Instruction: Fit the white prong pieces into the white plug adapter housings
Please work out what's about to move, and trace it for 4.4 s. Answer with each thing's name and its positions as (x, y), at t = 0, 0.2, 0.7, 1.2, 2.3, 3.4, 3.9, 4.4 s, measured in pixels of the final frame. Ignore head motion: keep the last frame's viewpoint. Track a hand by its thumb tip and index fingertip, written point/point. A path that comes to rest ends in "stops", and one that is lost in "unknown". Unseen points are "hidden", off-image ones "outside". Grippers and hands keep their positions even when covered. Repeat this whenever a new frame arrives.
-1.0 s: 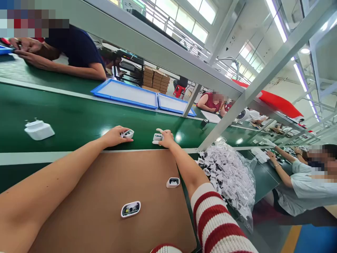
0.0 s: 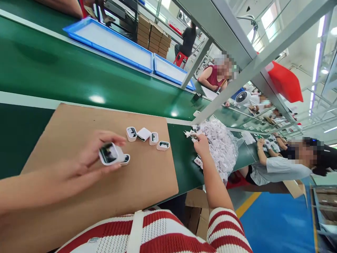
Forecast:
white adapter housing: (109, 154) (146, 173) (147, 167) (146, 165) (141, 165) (113, 97) stops
white adapter housing: hidden (190, 113) (190, 113) (190, 113) (190, 113) (190, 113) (167, 108) (157, 163)
white prong piece: hidden hidden (177, 149) (148, 163) (143, 163) (111, 92) stops
white prong piece: hidden hidden hidden hidden hidden (179, 135) (186, 139) (163, 167)
left hand: (113, 163)/(125, 140) (152, 176)/(157, 161) (154, 169)/(153, 163) (153, 168)/(153, 163) (152, 166)/(152, 167) (157, 103)/(155, 90) (166, 114)/(164, 109) (158, 169)/(157, 162)
right hand: (192, 138)/(190, 134) (189, 138)/(187, 134) (179, 148)/(178, 143) (159, 163)/(157, 155) (150, 165)/(146, 158) (178, 135)/(181, 134) (180, 138)/(181, 134) (169, 162)/(169, 156)

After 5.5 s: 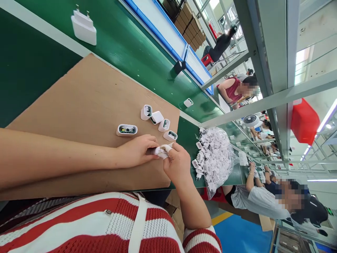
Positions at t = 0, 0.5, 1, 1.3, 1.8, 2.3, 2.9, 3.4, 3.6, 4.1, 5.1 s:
white adapter housing: (158, 151) (164, 157) (188, 161) (164, 74) (90, 36) stops
white adapter housing: (188, 103) (188, 103) (188, 103) (188, 103) (188, 103) (178, 145) (164, 159) (166, 161) (166, 163) (164, 160) (164, 159)
white prong piece: (163, 150) (166, 154) (195, 162) (166, 72) (156, 60) stops
white prong piece: hidden hidden hidden (198, 147) (200, 140) (199, 147) (179, 155) (172, 157) (171, 158) (168, 159) (168, 158)
left hand: (161, 155)/(157, 157) (163, 159)/(159, 158) (162, 140)/(168, 135) (152, 80)/(152, 73) (173, 88)/(176, 77) (170, 142)/(169, 133) (159, 163)/(162, 152) (162, 166)/(168, 151) (164, 165)/(164, 160) (162, 162)/(161, 159) (162, 162)/(163, 159)
right hand: (168, 156)/(164, 159) (166, 156)/(163, 156) (198, 143)/(196, 142) (194, 144)/(195, 142) (193, 141)/(195, 136) (194, 145)/(195, 139) (175, 153)/(176, 146) (178, 160)/(177, 151) (178, 161)/(175, 152) (177, 165)/(169, 156) (176, 165)/(166, 158)

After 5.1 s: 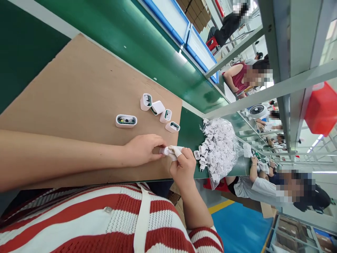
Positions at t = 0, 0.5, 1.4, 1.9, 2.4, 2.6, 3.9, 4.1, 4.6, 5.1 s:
white adapter housing: (146, 102) (146, 102) (146, 102) (146, 102) (146, 102) (146, 102) (146, 102) (146, 103) (143, 127) (146, 133)
white adapter housing: (126, 121) (126, 121) (126, 121) (147, 140) (140, 139) (138, 138) (123, 34) (104, 22) stops
white adapter housing: (165, 151) (168, 143) (105, 13) (105, 13) (105, 13) (105, 13) (105, 13) (105, 13) (105, 13) hidden
white prong piece: (169, 150) (170, 141) outside outside outside outside outside hidden hidden hidden
white prong piece: hidden hidden (204, 142) (193, 152) (127, 136) (119, 133) (122, 23) (103, 6) stops
white prong piece: hidden hidden hidden hidden hidden hidden (191, 140) (185, 137) (171, 136) (156, 132)
left hand: (164, 154)/(165, 151) (158, 140)/(167, 132) (132, 94)/(125, 85) (147, 146)/(149, 137) (146, 144)/(146, 143) (146, 144)/(145, 144) (138, 52)/(122, 28) (151, 98)/(151, 80) (142, 133)/(153, 122) (146, 138)/(140, 137)
right hand: (178, 157)/(168, 150) (193, 158)/(195, 154) (196, 141)/(198, 138) (182, 148)/(186, 138) (149, 141)/(150, 136) (147, 140)/(146, 136) (196, 142)/(196, 140) (197, 144)/(193, 137) (172, 142)/(174, 136) (156, 138)/(145, 128)

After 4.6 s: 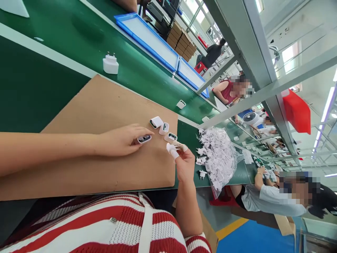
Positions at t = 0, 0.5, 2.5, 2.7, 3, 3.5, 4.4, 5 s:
white adapter housing: (144, 138) (147, 144) (108, 64) stops
white adapter housing: (181, 104) (181, 104) (156, 88) (156, 100) (150, 143) (144, 143) (140, 144) (129, 141)
white prong piece: (170, 148) (156, 144) (107, 57) (107, 57) (107, 57) (107, 57) (107, 57) hidden
white prong piece: hidden hidden hidden hidden hidden (201, 130) (144, 140) (128, 137)
left hand: (144, 143)/(153, 134) (147, 147)/(142, 147) (158, 93)/(153, 85) (158, 105)/(154, 97) (150, 148)/(150, 143) (146, 149)/(148, 143) (144, 154)/(147, 146) (145, 151)/(137, 148)
right hand: (169, 148)/(171, 144) (156, 147)/(146, 138) unknown

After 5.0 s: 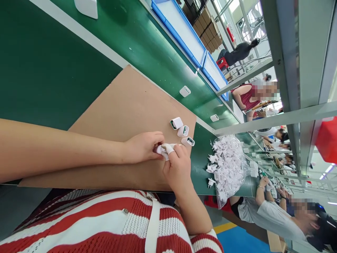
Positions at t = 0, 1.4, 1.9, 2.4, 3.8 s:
white adapter housing: (160, 149) (160, 58) stops
white adapter housing: (185, 91) (178, 79) (177, 152) (174, 151) (170, 151)
white prong piece: (164, 148) (168, 52) stops
white prong piece: hidden (212, 157) (198, 155) (181, 154) (174, 150)
left hand: (167, 155)/(159, 149) (183, 83)/(177, 79) (174, 155)/(171, 151) (173, 156)/(170, 153) (171, 156)/(165, 154)
right hand: (172, 155)/(162, 153) (209, 153)/(207, 150) (195, 152)/(194, 149) (184, 158)/(180, 152) (178, 155)/(174, 153)

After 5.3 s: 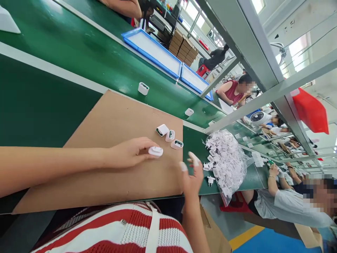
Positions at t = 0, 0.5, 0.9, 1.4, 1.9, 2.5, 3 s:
white adapter housing: (155, 152) (128, 108) (102, 66) (102, 66) (102, 66) hidden hidden
white adapter housing: (143, 89) (143, 89) (135, 82) (164, 158) (162, 159) (160, 159) (158, 158)
white prong piece: (156, 150) (130, 106) (104, 60) (104, 60) hidden hidden hidden
white prong piece: hidden (203, 171) (197, 164) (183, 164) (173, 157) (168, 158) (164, 158)
right hand: (185, 164)/(188, 156) (204, 170)/(204, 167) (195, 165)/(201, 160) (182, 162)/(184, 157) (173, 160)/(173, 154) (173, 162)/(169, 156) (172, 165)/(166, 168)

